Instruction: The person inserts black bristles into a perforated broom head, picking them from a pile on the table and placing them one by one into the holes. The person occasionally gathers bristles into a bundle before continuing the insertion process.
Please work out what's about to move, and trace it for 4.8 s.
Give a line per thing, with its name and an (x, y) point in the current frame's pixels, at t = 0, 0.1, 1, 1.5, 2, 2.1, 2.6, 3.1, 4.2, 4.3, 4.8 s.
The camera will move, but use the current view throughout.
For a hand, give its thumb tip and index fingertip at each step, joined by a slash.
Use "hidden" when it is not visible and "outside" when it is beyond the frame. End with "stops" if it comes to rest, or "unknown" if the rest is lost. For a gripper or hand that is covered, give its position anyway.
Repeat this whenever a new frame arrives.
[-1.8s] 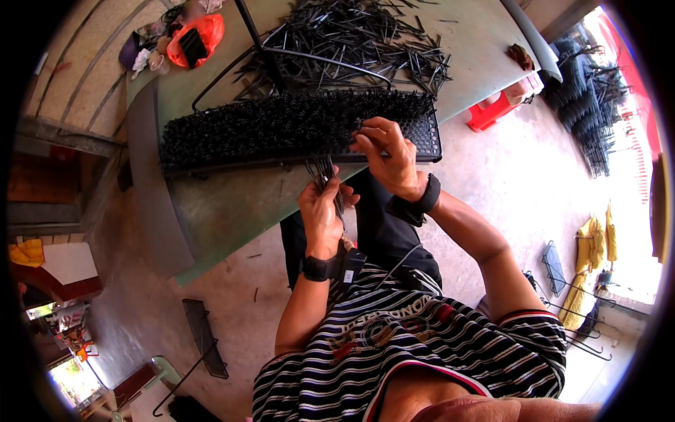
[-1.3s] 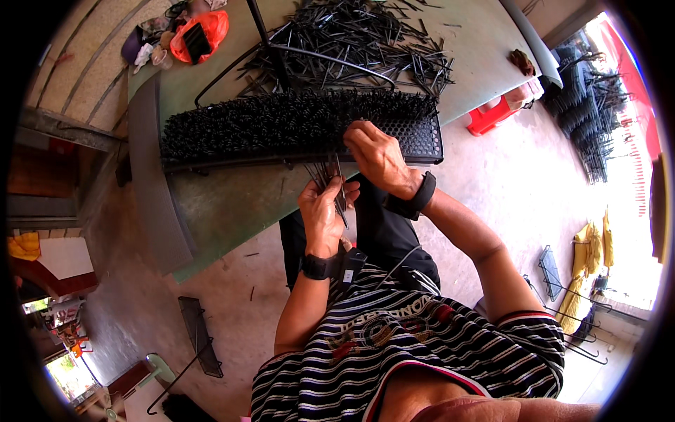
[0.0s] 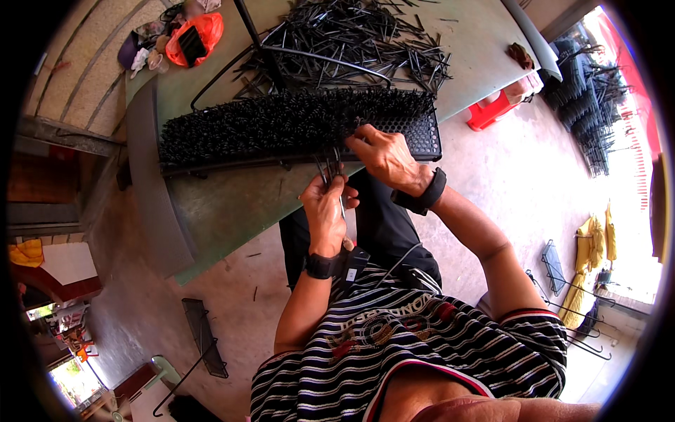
small bundle of black bristles: (333, 175) (336, 174) (355, 172) (364, 172) (354, 173) (354, 173) (368, 169) (355, 169) (366, 170) (369, 171) (365, 168)
left hand: (340, 175)/(341, 166) (342, 175)/(345, 167) (363, 175)/(366, 166) (369, 176)/(372, 170) (359, 174)/(362, 167) (359, 174)/(362, 167) (371, 174)/(374, 166) (363, 175)/(366, 166) (374, 167)/(373, 158) (374, 166)/(373, 157) (366, 166)/(372, 160)
right hand: (361, 151)/(351, 137) (359, 151)/(356, 137) (377, 118)/(378, 110) (385, 117)/(383, 121) (382, 113)/(385, 105) (375, 119)/(377, 112) (379, 136)/(379, 138) (387, 114)/(388, 107) (374, 155)/(381, 154) (377, 151)/(382, 151) (398, 102)/(399, 96)

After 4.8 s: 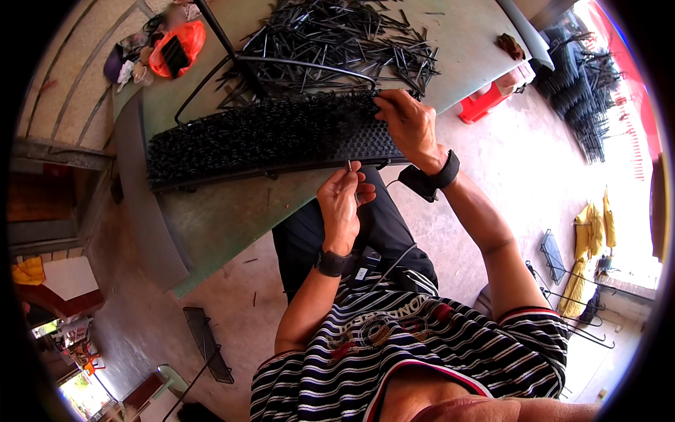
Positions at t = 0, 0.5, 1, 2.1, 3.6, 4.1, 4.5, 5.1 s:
left hand: (353, 171)/(358, 165) (364, 173)/(364, 164) (382, 180)/(379, 169) (394, 149)/(394, 140) stops
right hand: (381, 104)/(382, 98) (361, 154)/(363, 142) (386, 107)/(389, 98) (402, 40)/(413, 24) (342, 48)/(351, 33) (395, 55)/(390, 35) (387, 65)/(384, 33) (384, 59)/(386, 43)

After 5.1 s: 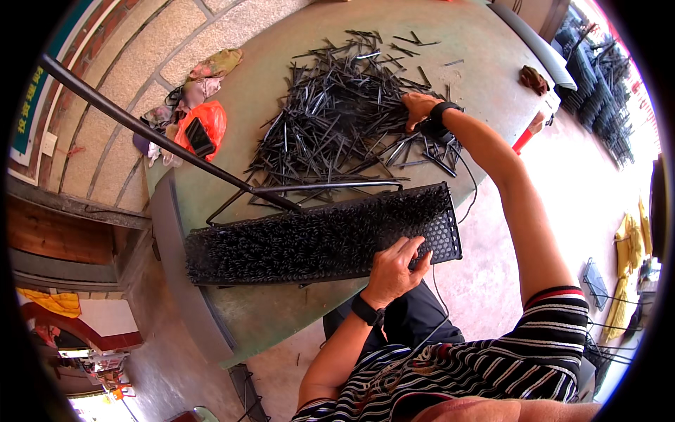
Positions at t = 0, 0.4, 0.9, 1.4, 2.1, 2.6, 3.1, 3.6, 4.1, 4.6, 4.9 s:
black perforated broom head with handle: (325, 241) (324, 238) (313, 228) stops
thick bundle of black bristles: hidden hidden (397, 87) (379, 78) (354, 96) (344, 83) (275, 278) (269, 302) (272, 297) (275, 302) (278, 313)
left hand: (428, 253)/(425, 240) (427, 260)/(426, 251) (396, 224)/(394, 188) (369, 65)/(382, 78) (336, 77)/(330, 81) (362, 76)/(361, 77) (304, 284)/(293, 269) (278, 300)/(255, 289) (287, 290)/(255, 284) (292, 303)/(285, 297) (291, 316)/(288, 299)
right hand: (412, 128)/(412, 109) (411, 116)/(410, 106) (410, 88)/(412, 85) (372, 104)/(384, 103) (366, 109)/(367, 106) (415, 117)/(406, 96) (334, 351)/(328, 288) (260, 325)/(256, 285) (256, 310)/(259, 293) (258, 304)/(261, 289) (272, 301)/(273, 298)

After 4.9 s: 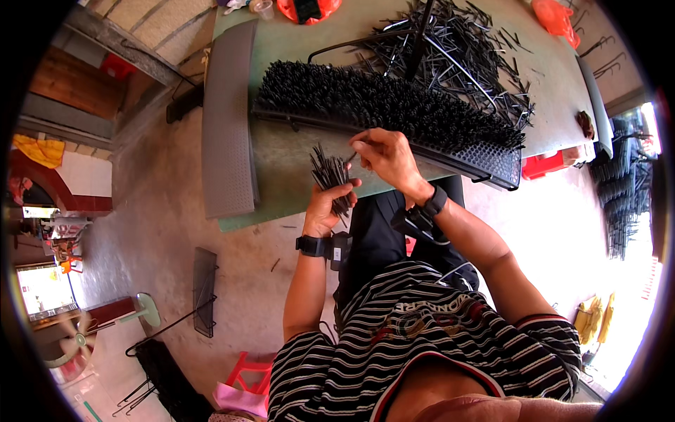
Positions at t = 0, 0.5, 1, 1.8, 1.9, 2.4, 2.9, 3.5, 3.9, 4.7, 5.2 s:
black perforated broom head with handle: (389, 116) (389, 116) (389, 116) (389, 116) (389, 116) (389, 116) (397, 120) (409, 100) (415, 99) stops
thick bundle of black bristles: (332, 177) (336, 172) (354, 178) (419, 178) (417, 176) (348, 170) (288, 133) (365, 144) (459, 174) (443, 158) (440, 156)
left hand: (349, 183)/(349, 167) (346, 164)/(342, 155) (377, 179)/(365, 164) (437, 195)/(439, 185) (436, 188)/(437, 179) (362, 162)/(359, 155) (302, 122)/(300, 123) (387, 144)/(382, 137) (474, 194)/(472, 180) (462, 167)/(457, 159) (461, 162)/(455, 153)
right hand: (356, 149)/(355, 148) (378, 182)/(370, 170) (386, 174)/(368, 178) (464, 146)/(461, 145) (465, 169)/(465, 159) (494, 181)/(515, 161) (492, 181)/(514, 159) (500, 162)/(514, 142) (484, 143)/(472, 143) (501, 115)/(507, 107) (482, 117)/(482, 111)

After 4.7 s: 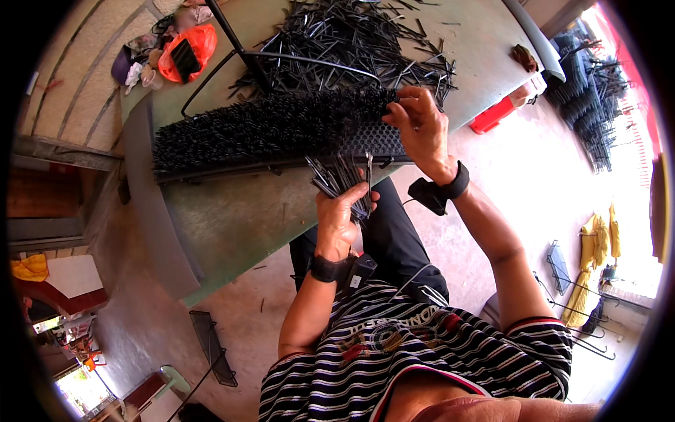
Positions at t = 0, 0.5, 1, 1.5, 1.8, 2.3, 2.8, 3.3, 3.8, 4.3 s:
left hand: (367, 184)/(361, 175) (363, 180)/(356, 171) (367, 179)/(359, 170) (371, 174)/(362, 165) (364, 170)/(357, 166) (359, 173)/(350, 169) (371, 172)/(363, 166) stops
right hand: (395, 106)/(400, 93) (374, 116)/(372, 110) (369, 126)/(374, 119) (370, 156)/(371, 154) (379, 141)/(378, 136) (385, 110)/(388, 101) (381, 135)/(380, 133) (394, 105)/(398, 103) (385, 127)/(386, 124) (387, 114)/(388, 109)

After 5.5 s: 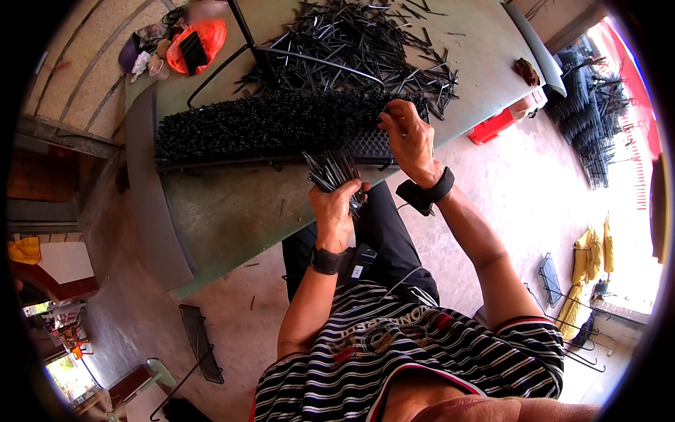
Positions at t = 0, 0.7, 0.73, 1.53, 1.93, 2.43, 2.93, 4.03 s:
right hand: (385, 116)/(388, 107) (388, 116)/(392, 107) (387, 115)/(392, 107) (376, 184)/(359, 171) (388, 157)/(384, 144) (370, 127)/(371, 120) (362, 125)/(367, 121) (369, 122)/(369, 119)

